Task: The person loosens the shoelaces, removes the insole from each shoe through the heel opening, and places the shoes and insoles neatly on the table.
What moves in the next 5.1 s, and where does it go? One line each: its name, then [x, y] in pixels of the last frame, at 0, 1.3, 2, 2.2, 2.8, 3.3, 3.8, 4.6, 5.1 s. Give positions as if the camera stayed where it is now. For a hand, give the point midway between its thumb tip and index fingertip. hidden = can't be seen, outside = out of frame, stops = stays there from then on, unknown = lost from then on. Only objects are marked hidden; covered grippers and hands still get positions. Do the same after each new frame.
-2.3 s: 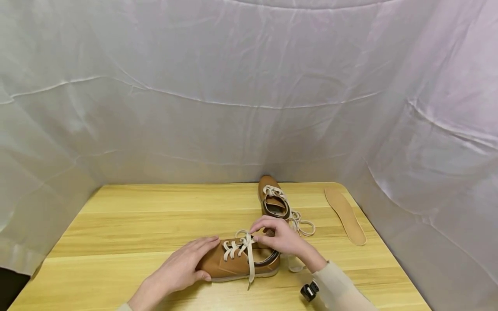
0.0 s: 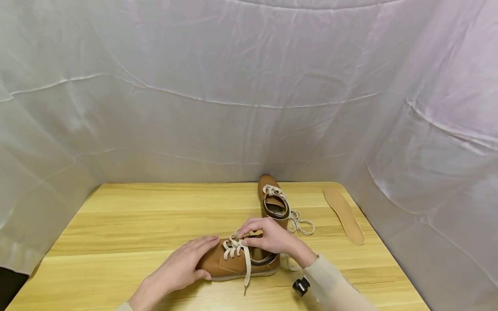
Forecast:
right hand: [241, 240] [248, 227] [245, 233] [245, 236] [248, 239] [254, 227] [255, 221] [251, 226] [250, 233]

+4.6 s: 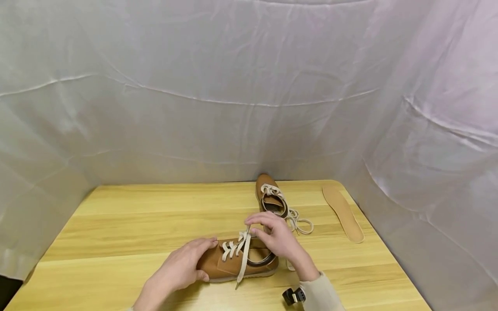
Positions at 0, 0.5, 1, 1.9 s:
right hand: [249, 227] [248, 233] [253, 226] [259, 220]

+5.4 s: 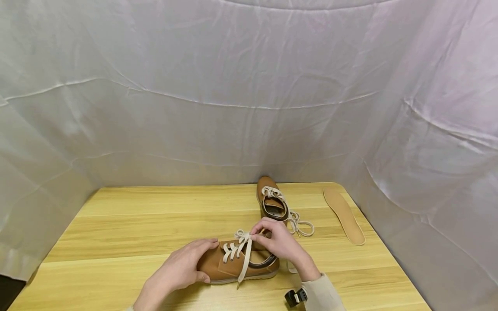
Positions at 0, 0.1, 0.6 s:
right hand: [253, 236] [254, 234] [269, 217]

